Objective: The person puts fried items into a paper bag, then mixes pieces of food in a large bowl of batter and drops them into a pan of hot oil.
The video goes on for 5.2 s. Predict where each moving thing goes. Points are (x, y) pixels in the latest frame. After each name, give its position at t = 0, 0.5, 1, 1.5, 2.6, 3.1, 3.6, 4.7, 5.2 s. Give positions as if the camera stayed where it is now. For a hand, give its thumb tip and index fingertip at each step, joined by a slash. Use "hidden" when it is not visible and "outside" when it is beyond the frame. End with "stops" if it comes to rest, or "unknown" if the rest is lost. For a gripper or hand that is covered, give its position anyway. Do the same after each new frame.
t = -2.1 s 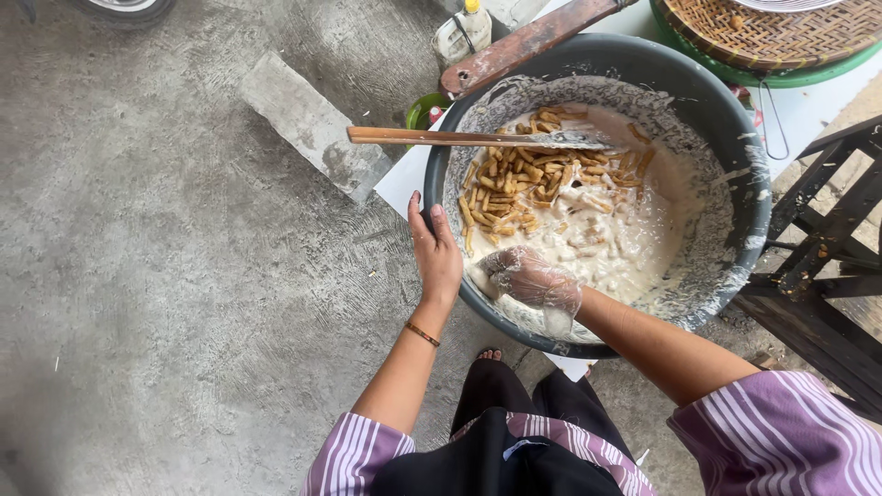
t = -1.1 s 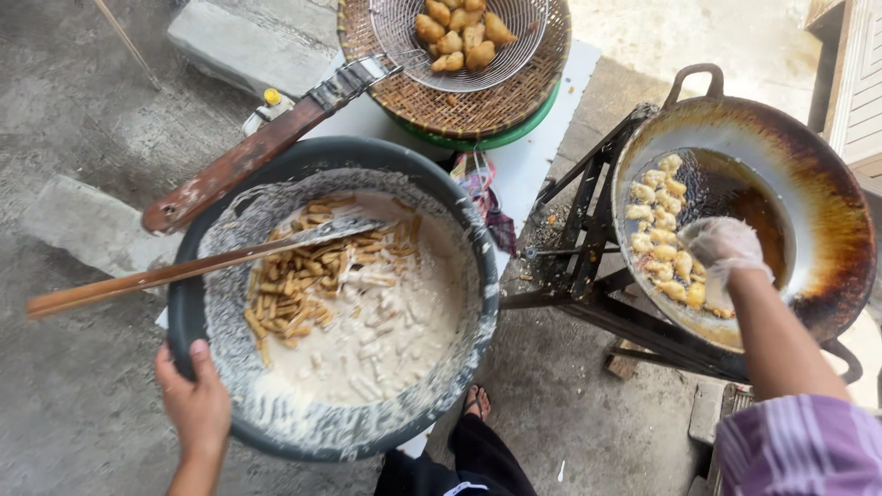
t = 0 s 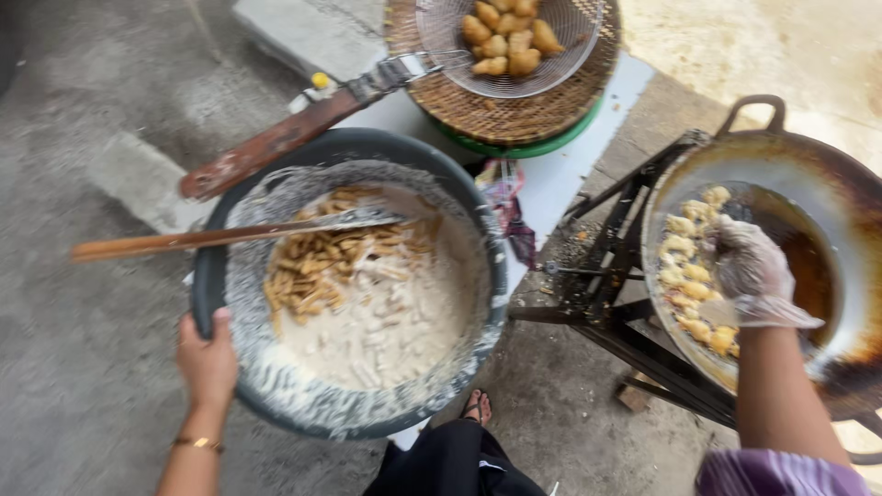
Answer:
batter-coated food lump: hidden hidden hidden (371, 354) (608, 277) hidden hidden hidden hidden
left hand: (224, 314)/(210, 318) (273, 311)/(265, 300) (284, 307)/(271, 297) (279, 305)/(273, 298) (255, 298)/(241, 302) unknown
right hand: (726, 218)/(726, 223) (383, 343)/(377, 322) (378, 343)/(368, 329) (370, 363)/(374, 365) (600, 300)/(588, 277) (866, 351)/outside outside (391, 316)/(387, 318) (386, 349)/(382, 344)

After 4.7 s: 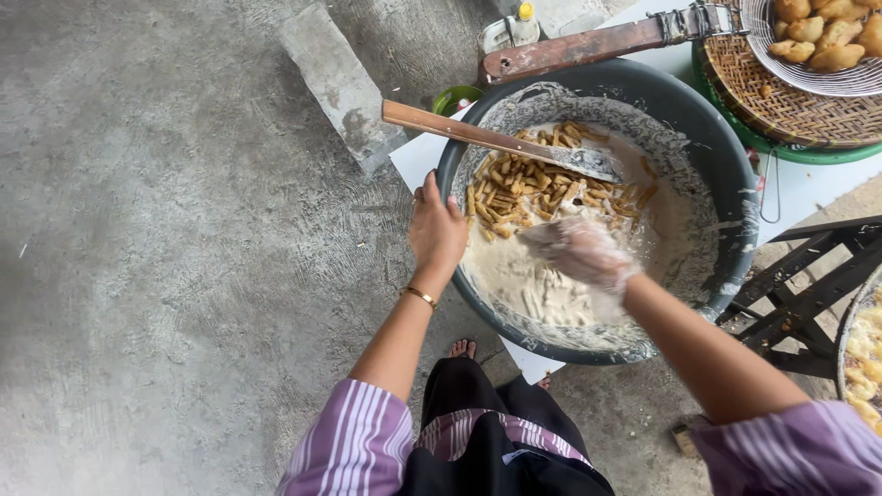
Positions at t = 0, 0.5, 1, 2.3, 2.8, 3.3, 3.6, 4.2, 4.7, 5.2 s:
batter-coated food lump: hidden (485, 272) (493, 273) outside hidden hidden hidden hidden hidden hidden
batter-coated food lump: hidden hidden hidden hidden hidden hidden hidden hidden (450, 256) (532, 247)
left hand: (452, 199)/(428, 174) (448, 201)/(427, 173) (442, 189)/(419, 167) (391, 178)/(363, 163) (405, 185)/(382, 165) (415, 186)/(396, 165) (415, 182)/(396, 160) (418, 182)/(398, 161) (420, 181)/(400, 162) (416, 170)/(395, 151)
right hand: (542, 236)/(530, 238) (492, 274)/(486, 269) (502, 267)/(499, 272) outside (686, 271)/(673, 269) (540, 256)/(537, 249) (494, 303)/(488, 298) (460, 249)/(459, 248) (466, 244)/(457, 254) (542, 259)/(534, 259)

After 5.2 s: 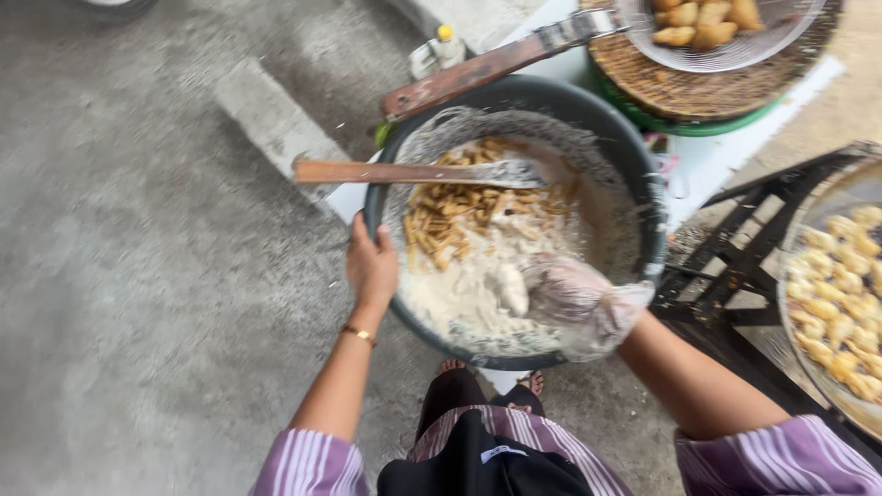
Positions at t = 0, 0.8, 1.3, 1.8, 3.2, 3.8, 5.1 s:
batter-coated food lump: (511, 288) outside stops
batter-coated food lump: hidden hidden hidden hidden hidden (444, 318) outside
left hand: (383, 228)/(358, 213) (343, 258)/(318, 243) (364, 248)/(329, 243) (380, 257)/(354, 244) (384, 257)/(363, 239) (396, 256)/(373, 239) (352, 271)/(317, 266)
right hand: (525, 294)/(518, 296) outside outside (545, 282)/(521, 287) (460, 304)/(450, 296) (451, 323)/(444, 319) outside

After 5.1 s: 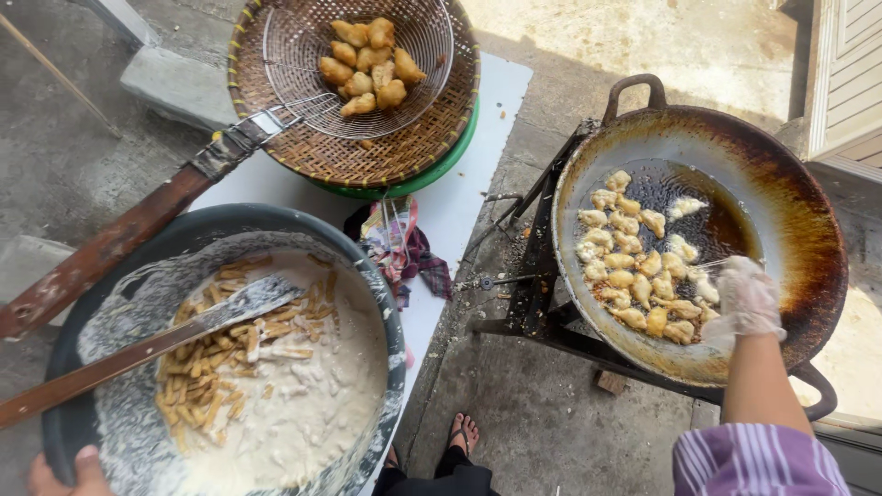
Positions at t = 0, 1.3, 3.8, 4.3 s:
left hand: (101, 451)/(53, 462) (102, 425)/(84, 416) (120, 394)/(96, 393) (114, 400)/(101, 390)
right hand: (725, 273)/(723, 272) (252, 439)/(257, 431) (549, 235)/(527, 222) (297, 380)/(297, 377)

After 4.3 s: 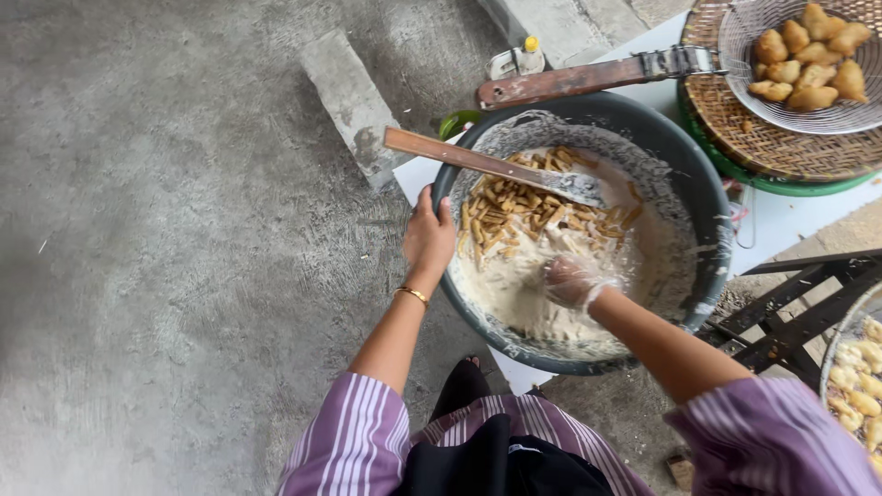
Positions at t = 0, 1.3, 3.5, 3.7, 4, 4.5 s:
left hand: (445, 201)/(431, 187) (450, 208)/(431, 194) (473, 216)/(456, 197) stops
right hand: (527, 278)/(520, 275) (533, 286)/(515, 280) (607, 310)/(609, 309) (555, 291)/(547, 289) (511, 294)/(501, 285) (536, 298)/(518, 278)

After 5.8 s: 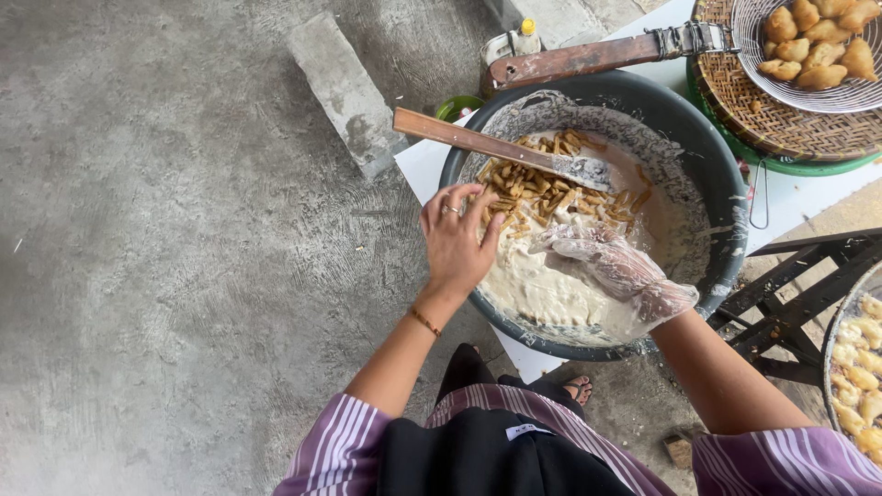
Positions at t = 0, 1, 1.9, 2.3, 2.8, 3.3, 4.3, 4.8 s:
left hand: (501, 216)/(491, 198) (482, 228)/(486, 206) (486, 232)/(484, 213) (478, 228)/(476, 211) (475, 228)/(452, 197) stops
right hand: (551, 265)/(548, 252) (525, 280)/(521, 243) (568, 266)/(564, 247) (601, 247)/(573, 242) (532, 234)/(522, 226) (527, 249)/(513, 244) (522, 233)/(512, 226) (502, 284)/(502, 280)

